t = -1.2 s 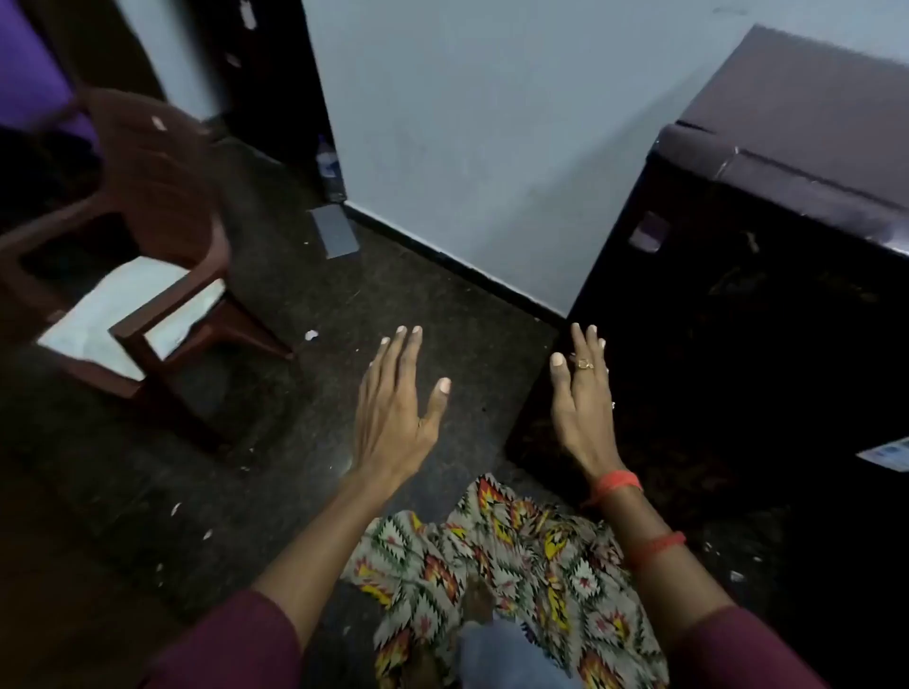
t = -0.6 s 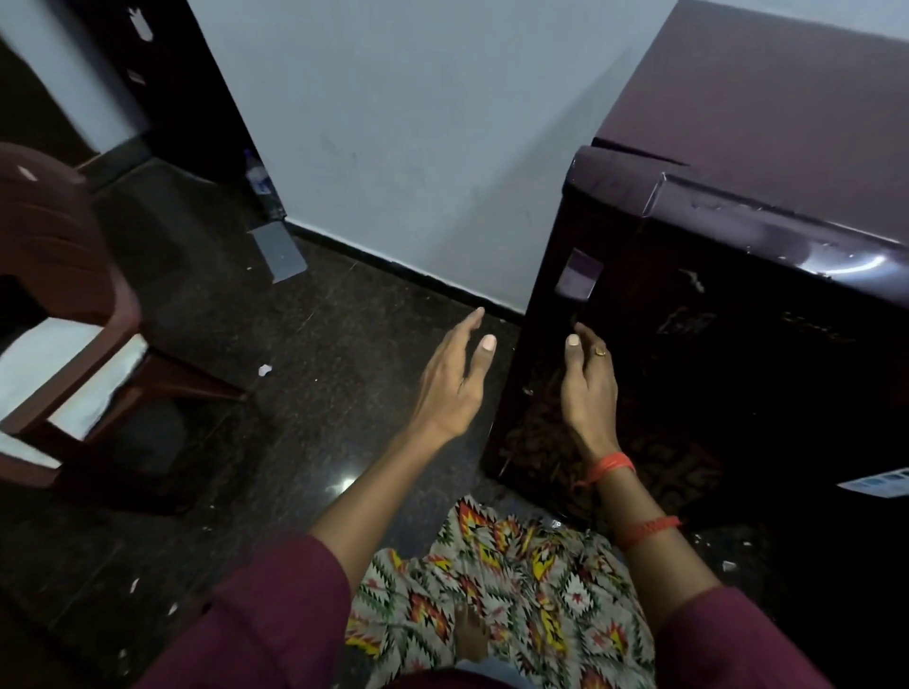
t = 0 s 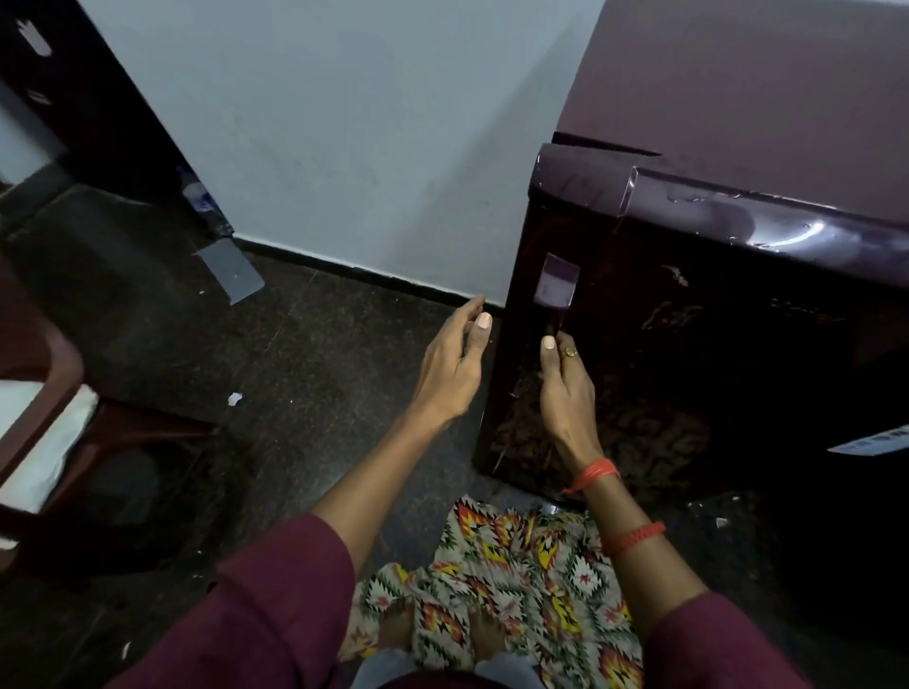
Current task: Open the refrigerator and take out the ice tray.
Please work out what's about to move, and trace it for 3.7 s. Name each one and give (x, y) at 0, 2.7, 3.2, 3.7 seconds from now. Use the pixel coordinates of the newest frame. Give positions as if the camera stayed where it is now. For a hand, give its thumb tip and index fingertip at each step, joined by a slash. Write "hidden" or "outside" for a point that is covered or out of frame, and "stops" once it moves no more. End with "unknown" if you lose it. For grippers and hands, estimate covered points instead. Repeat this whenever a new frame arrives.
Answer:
maroon refrigerator door: (696, 355) outside outside outside
left hand: (484, 318)/(483, 296) outside outside (864, 651)/(860, 595)

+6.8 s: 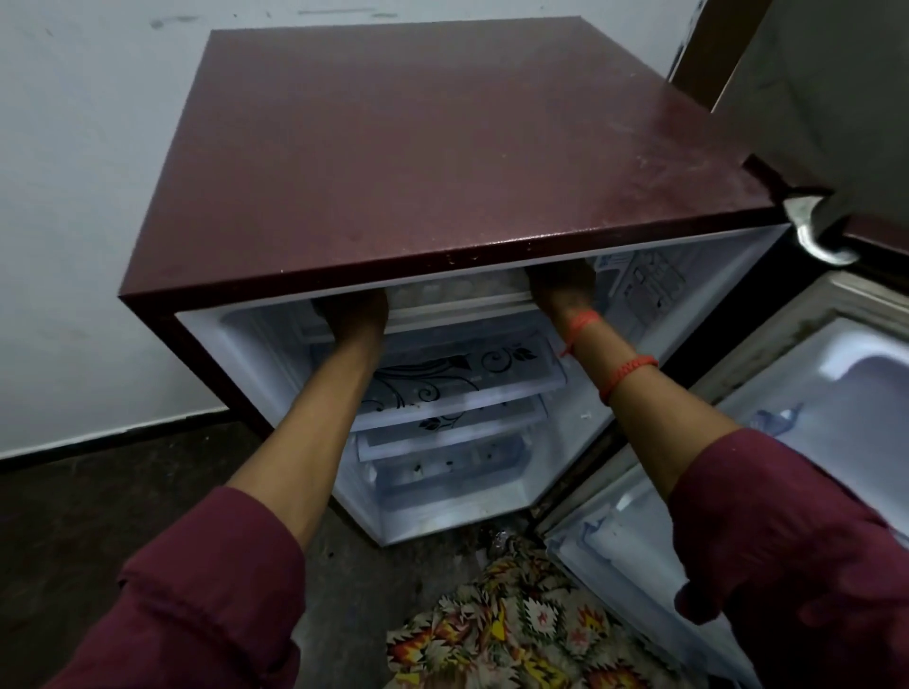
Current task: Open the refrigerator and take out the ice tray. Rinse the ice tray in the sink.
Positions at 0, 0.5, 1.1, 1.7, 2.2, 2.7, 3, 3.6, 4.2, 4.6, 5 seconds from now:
white ice tray: (457, 291) (456, 371) outside hidden hidden hidden hidden hidden hidden hidden hidden
left hand: (376, 267)/(358, 269) (370, 383)/(339, 347) outside/(108, 686) unknown
right hand: (542, 274)/(542, 281) (548, 338)/(550, 328) (412, 505)/(404, 475) outside unknown

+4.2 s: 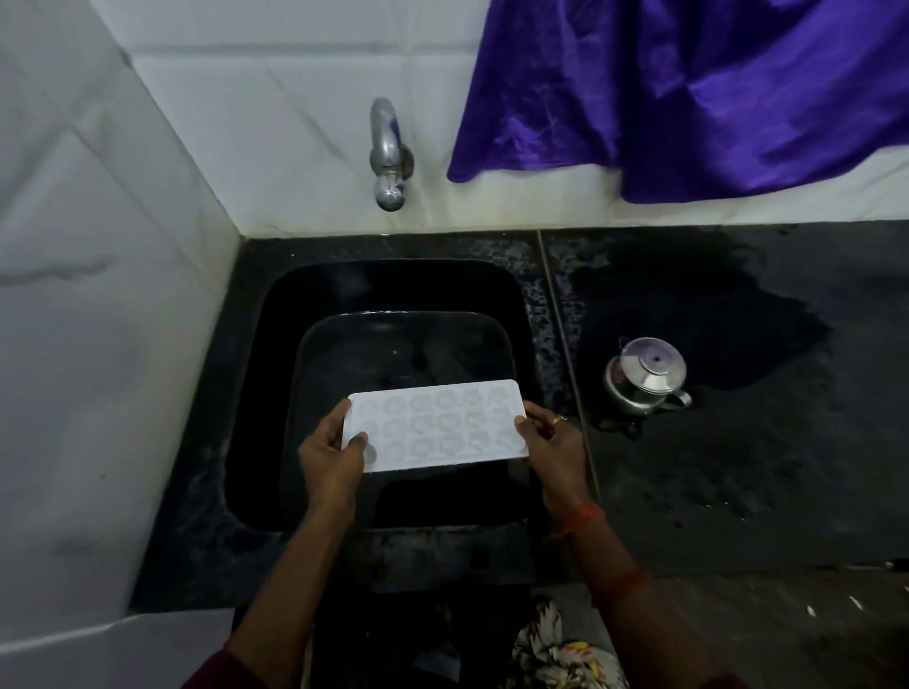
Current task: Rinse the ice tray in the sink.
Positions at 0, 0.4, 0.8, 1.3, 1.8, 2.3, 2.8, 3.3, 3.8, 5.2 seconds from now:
white ice tray: (436, 425) (410, 413) (398, 421) (390, 417) (396, 405) (384, 384) (388, 348) (389, 329) (398, 319) (411, 307)
left hand: (363, 438)/(349, 405) (340, 424)/(340, 418) (342, 418)/(339, 435) (335, 404)/(329, 425) (333, 400)/(330, 413) (325, 391)/(325, 402) (320, 332)/(329, 343) (324, 308)/(335, 324) (333, 304)/(342, 316) (336, 297)/(352, 304)
right hand: (516, 423)/(517, 409) (478, 389)/(478, 394) (453, 381)/(474, 398) (446, 382)/(466, 395) (455, 360)/(474, 375) (449, 348)/(444, 337) (388, 182)/(384, 192) (384, 189)/(391, 188) (386, 200)/(401, 198) (419, 303)/(428, 267)

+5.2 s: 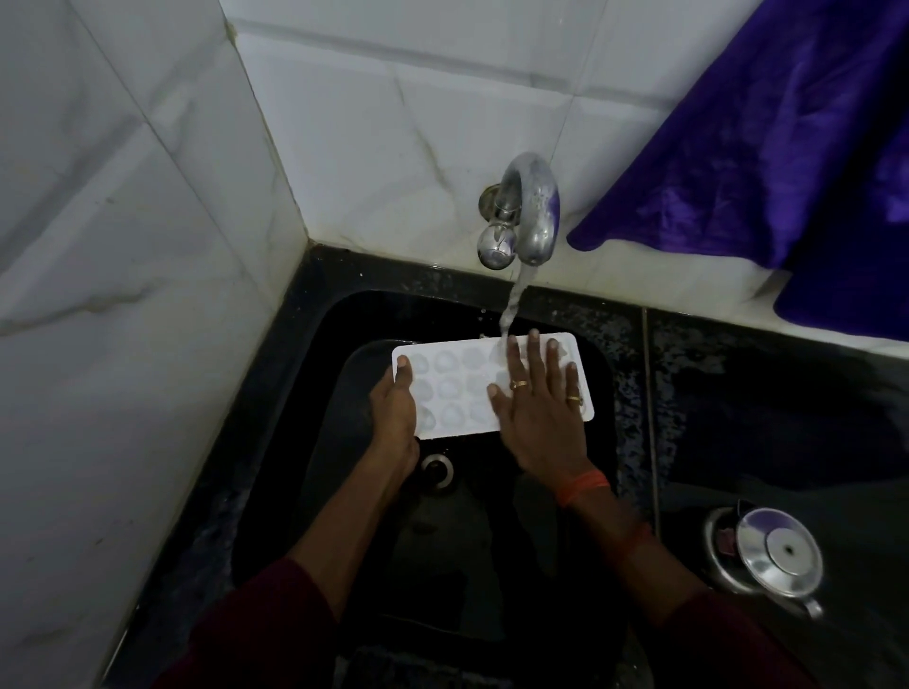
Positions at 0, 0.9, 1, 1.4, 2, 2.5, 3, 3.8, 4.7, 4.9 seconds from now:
white ice tray: (487, 384) (491, 376) (492, 375) (494, 372) (501, 389) (466, 393) (463, 412) (470, 393) (491, 388) (502, 397)
left hand: (405, 355)/(419, 362) (402, 363)/(428, 376) (403, 347)/(430, 384) (411, 348)/(432, 367) (419, 381)/(440, 388) (381, 375)/(406, 391) (381, 372)/(414, 397) (394, 358)/(406, 374) (408, 357)/(417, 362) (424, 361)/(435, 372)
right hand: (500, 387)/(519, 342) (546, 370)/(548, 373) (549, 356)/(554, 370) (552, 336)/(553, 352) (422, 378)/(438, 337) (521, 388)/(551, 369) (532, 414)/(538, 397) (542, 420)/(543, 437) (516, 246)/(510, 248) unknown

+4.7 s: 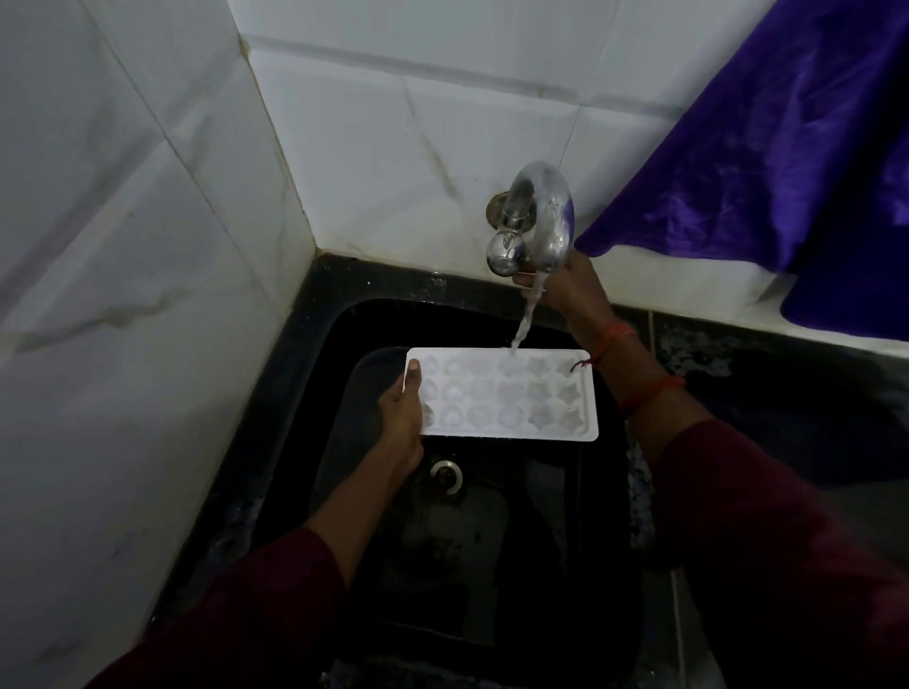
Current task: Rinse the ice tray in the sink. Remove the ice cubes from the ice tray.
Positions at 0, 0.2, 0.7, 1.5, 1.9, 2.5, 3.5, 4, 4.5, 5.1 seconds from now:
white ice tray: (501, 393) (513, 402) (519, 397) (485, 399) (455, 396) (426, 390) (425, 439) (419, 473) (429, 488) (437, 493)
left hand: (419, 365)/(427, 369) (434, 368)/(445, 378) (438, 367)/(452, 378) (406, 374)/(417, 384) (373, 375)/(384, 385) (340, 374)/(353, 381) (341, 412)/(354, 414) (335, 440)/(349, 444) (344, 452)/(358, 455) (347, 454)/(363, 458)

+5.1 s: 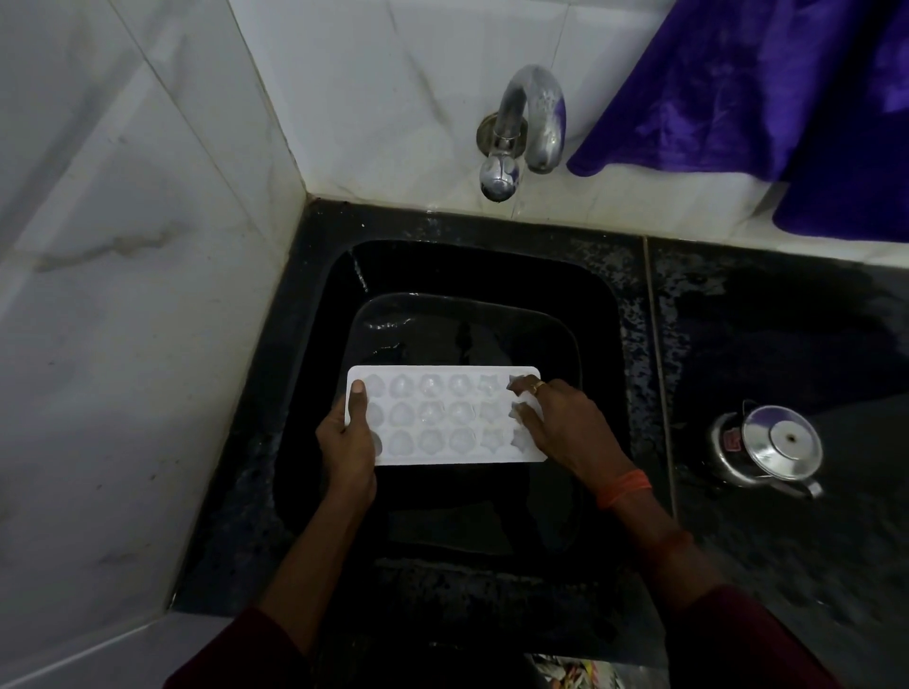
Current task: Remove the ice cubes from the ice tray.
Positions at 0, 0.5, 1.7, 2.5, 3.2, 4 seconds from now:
right hand: (515, 406)/(510, 382) (525, 402)/(514, 378) (531, 408)/(526, 382) (532, 404)/(525, 385) (502, 433)/(522, 410) (499, 429)/(522, 406)

